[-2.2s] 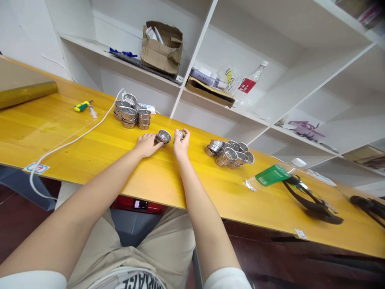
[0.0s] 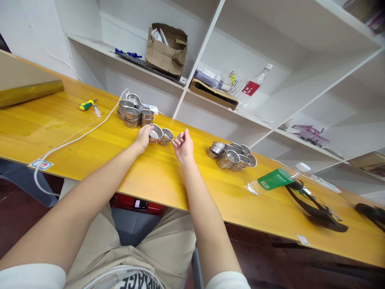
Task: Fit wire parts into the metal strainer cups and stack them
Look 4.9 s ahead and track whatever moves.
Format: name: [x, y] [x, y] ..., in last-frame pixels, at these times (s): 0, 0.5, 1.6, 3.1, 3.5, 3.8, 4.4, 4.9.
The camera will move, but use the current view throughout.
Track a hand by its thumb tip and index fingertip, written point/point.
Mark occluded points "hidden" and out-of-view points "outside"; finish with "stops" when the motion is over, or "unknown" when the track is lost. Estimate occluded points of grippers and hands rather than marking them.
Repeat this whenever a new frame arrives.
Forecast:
metal strainer cup: [155, 133] [151, 137] hidden [145, 135] stops
metal strainer cup: [167, 136] [167, 136] [166, 137] [163, 141] [165, 141] [163, 138] [145, 123] [150, 134]
left hand: [154, 127]/[155, 128] [150, 132]/[150, 133] [157, 137]/[161, 130] [166, 147]/[169, 133] [165, 147]/[171, 135] [166, 145]/[168, 132] [154, 128]/[143, 115] [155, 138]/[151, 126]
right hand: [186, 126]/[181, 137] [176, 144]/[172, 147] [167, 142]/[163, 140] [169, 132]/[170, 141] [171, 135]/[174, 143] [172, 133]/[175, 142] [184, 137]/[179, 140] [179, 142]/[175, 144]

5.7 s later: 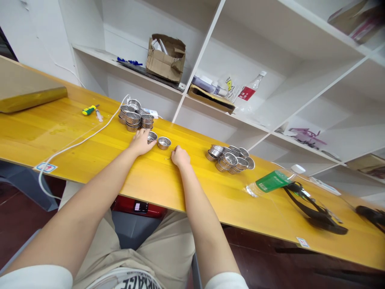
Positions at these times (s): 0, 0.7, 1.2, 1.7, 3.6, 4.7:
metal strainer cup: [164, 143] [167, 133] [165, 141] [162, 145] [149, 134] [149, 134]
left hand: [155, 141]/[151, 130] [156, 139]/[157, 123] [163, 145]/[169, 133] [160, 150]/[168, 137] [154, 139]/[148, 127] [140, 126]/[135, 129]
right hand: [173, 151]/[174, 151] [169, 141]/[166, 139] [165, 142]/[166, 144] [167, 140]/[168, 144] unknown

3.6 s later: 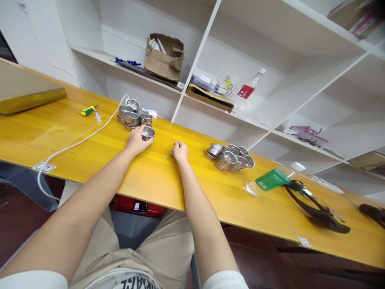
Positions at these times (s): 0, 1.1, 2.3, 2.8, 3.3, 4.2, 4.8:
metal strainer cup: [148, 133] [147, 134] [147, 134] [146, 134] [146, 133] [155, 141] [158, 143]
left hand: [152, 139]/[147, 126] [138, 125]/[133, 129] [150, 136]/[143, 128] [151, 136]/[144, 128] [152, 139]/[145, 127] [157, 149]/[158, 130] [158, 152]/[162, 134]

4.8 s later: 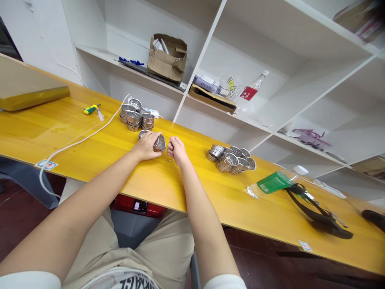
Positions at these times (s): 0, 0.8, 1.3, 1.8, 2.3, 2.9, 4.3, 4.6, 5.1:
left hand: [160, 152]/[164, 134] [162, 155]/[167, 143] [162, 155]/[167, 144] [160, 151]/[163, 138] [160, 149]/[162, 135] stops
right hand: [169, 134]/[172, 141] [167, 143]/[172, 149] [165, 141]/[170, 149] [173, 139]/[172, 141] [175, 145]/[175, 141] [173, 146]/[173, 140] [174, 148]/[173, 141] [175, 145]/[174, 139] [191, 141]/[193, 138]

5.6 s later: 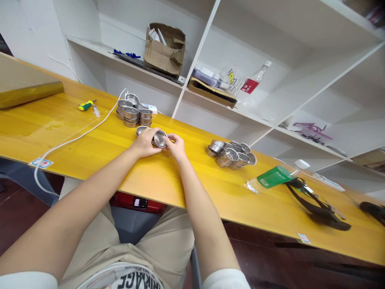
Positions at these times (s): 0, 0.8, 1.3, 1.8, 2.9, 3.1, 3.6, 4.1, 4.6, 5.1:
metal strainer cup: [141, 130] [147, 132] [145, 132] [146, 132] [157, 139] [158, 139] [160, 143] [159, 139] [175, 132] [182, 133]
metal strainer cup: [159, 140] [176, 142] [171, 137] stops
left hand: [161, 147]/[162, 131] [152, 137]/[148, 134] [150, 135]/[144, 133] [150, 136]/[145, 133] [160, 146]/[160, 130] [161, 147]/[160, 131] [163, 151]/[166, 135] [161, 145]/[163, 130] [161, 140]/[158, 131] [156, 139]/[148, 146]
right hand: [161, 136]/[165, 138] [178, 139]/[183, 139] [170, 150]/[175, 150] [168, 151]/[172, 150] [166, 130]/[167, 137] [165, 130]/[167, 137] [164, 135]/[170, 143] [162, 136]/[167, 138] [176, 132]/[181, 140] [183, 134]/[186, 140]

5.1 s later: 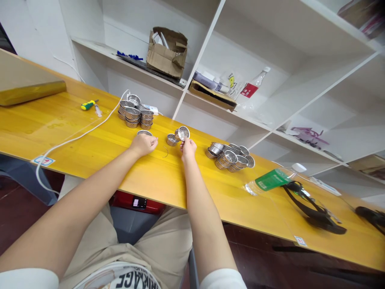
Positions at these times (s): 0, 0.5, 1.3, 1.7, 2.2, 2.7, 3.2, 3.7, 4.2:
metal strainer cup: [183, 134] [180, 134] [160, 142] stops
left hand: [157, 140]/[149, 147] [153, 137]/[153, 137] [160, 145]/[164, 136] [158, 142]/[163, 134] [160, 140]/[163, 134] [159, 141]/[162, 139] [164, 143]/[167, 138] [165, 145]/[166, 135] [161, 145]/[163, 133]
right hand: [184, 136]/[186, 141] [181, 137]/[184, 141] [161, 139]/[170, 148] [164, 139]/[171, 147] [168, 137]/[173, 146] [168, 138]/[172, 146] [165, 135]/[169, 142] [165, 139]/[170, 142] [164, 140]/[170, 143]

